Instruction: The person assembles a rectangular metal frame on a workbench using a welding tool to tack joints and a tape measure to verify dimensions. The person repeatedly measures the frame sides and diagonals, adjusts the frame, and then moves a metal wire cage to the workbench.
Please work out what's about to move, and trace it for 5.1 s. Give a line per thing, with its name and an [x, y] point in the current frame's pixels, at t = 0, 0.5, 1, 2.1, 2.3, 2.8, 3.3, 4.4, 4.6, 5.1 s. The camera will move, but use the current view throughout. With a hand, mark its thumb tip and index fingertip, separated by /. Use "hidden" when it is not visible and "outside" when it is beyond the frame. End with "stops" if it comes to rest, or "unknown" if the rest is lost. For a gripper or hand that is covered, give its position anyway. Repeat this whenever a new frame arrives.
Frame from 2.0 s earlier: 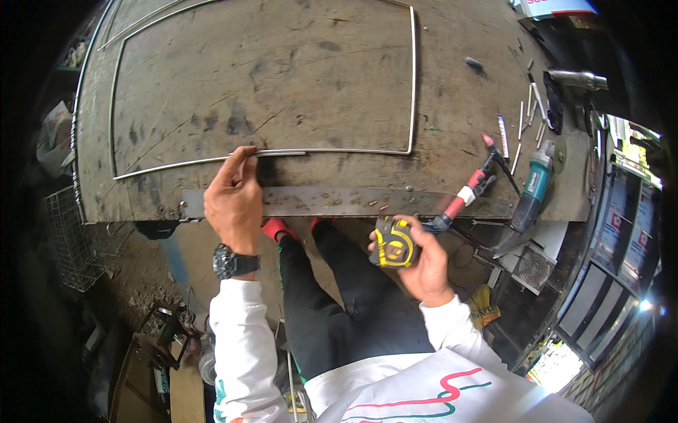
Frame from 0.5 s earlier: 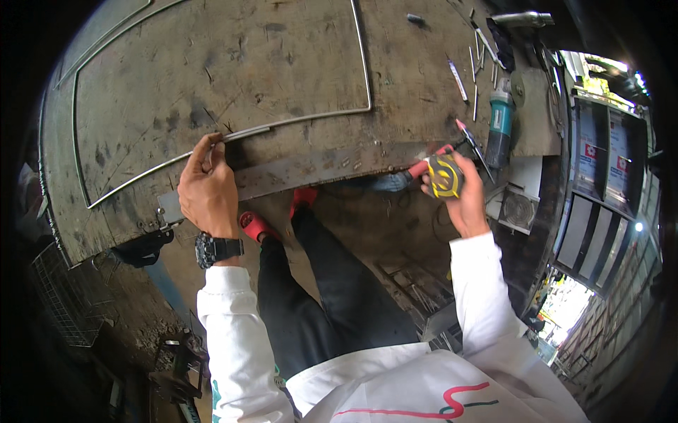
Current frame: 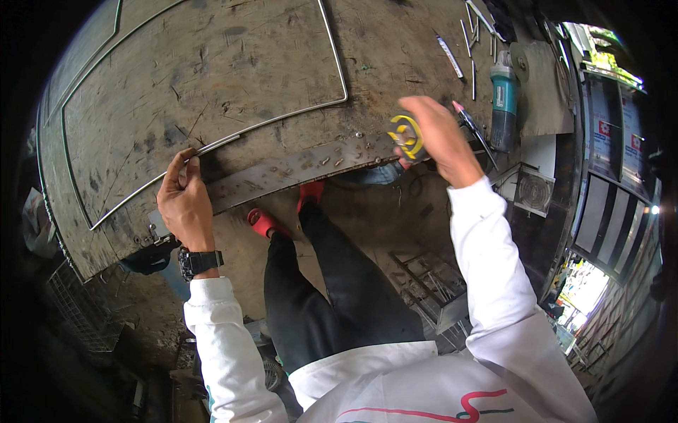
yellow and black tape measure: [409, 139] [330, 168] [354, 221] [331, 172] [170, 146] [93, 207] [95, 217] [202, 139] [245, 112] [203, 138]
rectangular metal rod frame: [201, 79] [188, 85] [177, 88] [155, 107] [145, 106] [151, 97] [151, 100] [153, 111] [166, 91] [176, 89]
left hand: [192, 159]/[190, 151] [196, 153]/[194, 146] [201, 154]/[199, 146] [204, 157]/[201, 144] [217, 157]/[216, 144] [232, 145]/[234, 146] [235, 150]/[238, 153] [226, 151]/[227, 152] [229, 154]/[223, 148] [229, 165]/[223, 166]
right hand: [404, 102]/[397, 111] [328, 130]/[347, 142] [358, 196]/[352, 193] [319, 138]/[328, 140] [148, 144]/[160, 125] [93, 218]/[90, 193] [102, 218]/[88, 215] [190, 157]/[196, 130] [224, 131]/[236, 107] [188, 155]/[197, 129]

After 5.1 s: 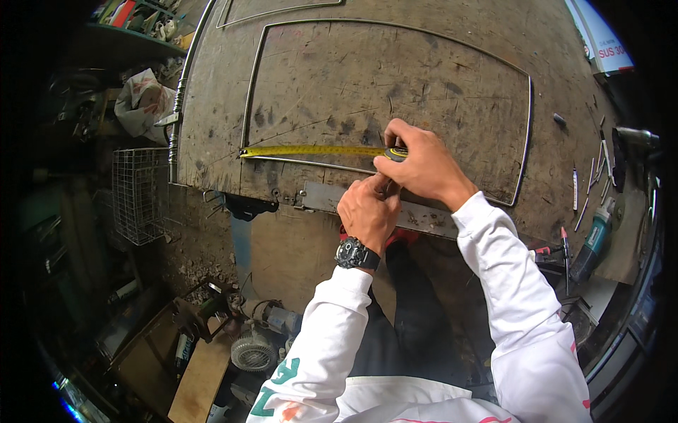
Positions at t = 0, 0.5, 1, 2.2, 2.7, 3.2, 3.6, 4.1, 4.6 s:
yellow and black tape measure: [396, 157] [399, 159] [416, 154] [528, 217] [489, 296] [449, 286] [409, 279] [287, 307] [379, 304]
left hand: [395, 188]/[388, 184] [396, 188]/[389, 184] [401, 184]/[398, 177] [394, 182]/[387, 175] [332, 250]/[347, 237] [304, 287]/[329, 269] [227, 281]/[254, 269] [93, 239]/[120, 226] [112, 220]/[145, 219]
right hand: [379, 162]/[391, 145] [385, 163]/[396, 152] [395, 155]/[412, 147] [524, 213]/[528, 208] [478, 300]/[487, 280] [458, 288]/[457, 281] [389, 290]/[391, 268] [263, 317]/[271, 269] [361, 308]/[366, 272]

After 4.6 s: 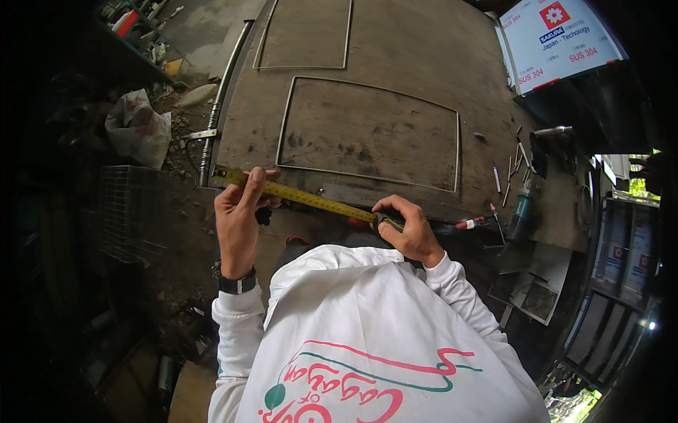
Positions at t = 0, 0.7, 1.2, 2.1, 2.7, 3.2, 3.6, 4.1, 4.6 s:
yellow and black tape measure: [388, 224] [431, 214] [436, 210] hidden hidden hidden hidden hidden hidden
metal wire cage: [132, 214] [132, 214] [132, 214] [132, 214] [132, 214] [132, 214] [130, 211] [118, 247] [130, 322]
left hand: [254, 170]/[269, 176] [412, 203]/[410, 197] [416, 197]/[409, 190] [262, 309]/[265, 316] [187, 313]/[193, 312] [140, 276]/[147, 279] [119, 253]/[124, 258] [119, 292]/[125, 290] [144, 367]/[149, 366]
right hand: [380, 226]/[378, 211] [419, 218]/[417, 200] [427, 212]/[425, 196] [390, 163]/[397, 150] [161, 198]/[159, 193] [138, 152]/[144, 147] [130, 145]/[138, 145] [101, 177]/[106, 174] [106, 279]/[113, 279]

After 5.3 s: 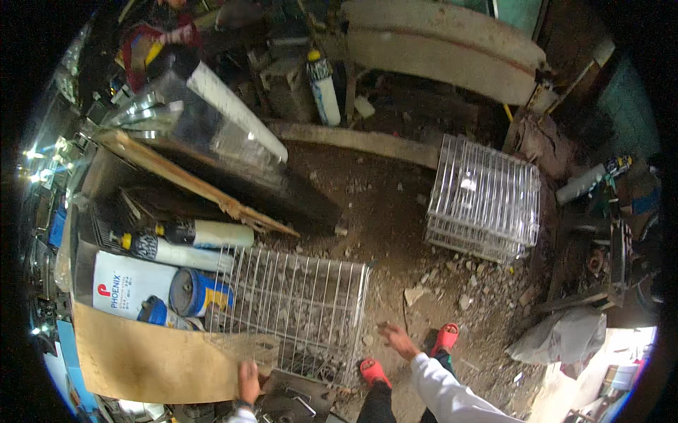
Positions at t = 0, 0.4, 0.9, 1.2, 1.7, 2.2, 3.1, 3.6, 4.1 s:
stack of wire grid panels: [484, 199] [484, 199] [484, 199] [484, 199] [484, 199] [484, 199] [478, 209] [477, 218] [492, 216]
left hand: [259, 359]/[253, 350] [338, 370]/[332, 368] [337, 298]/[337, 298] [353, 205]/[355, 212] [395, 151]/[390, 165] [407, 168]/[399, 182] [395, 176]/[390, 188] [393, 183]/[389, 194] [382, 188]/[380, 201]
right hand: [378, 330]/[376, 326] [489, 301]/[485, 303] [449, 153]/[445, 161] [491, 243]/[489, 246] [549, 262]/[544, 267] [540, 230]/[536, 239] [530, 225]/[526, 231] [532, 234]/[527, 240] [551, 243]/[543, 246]

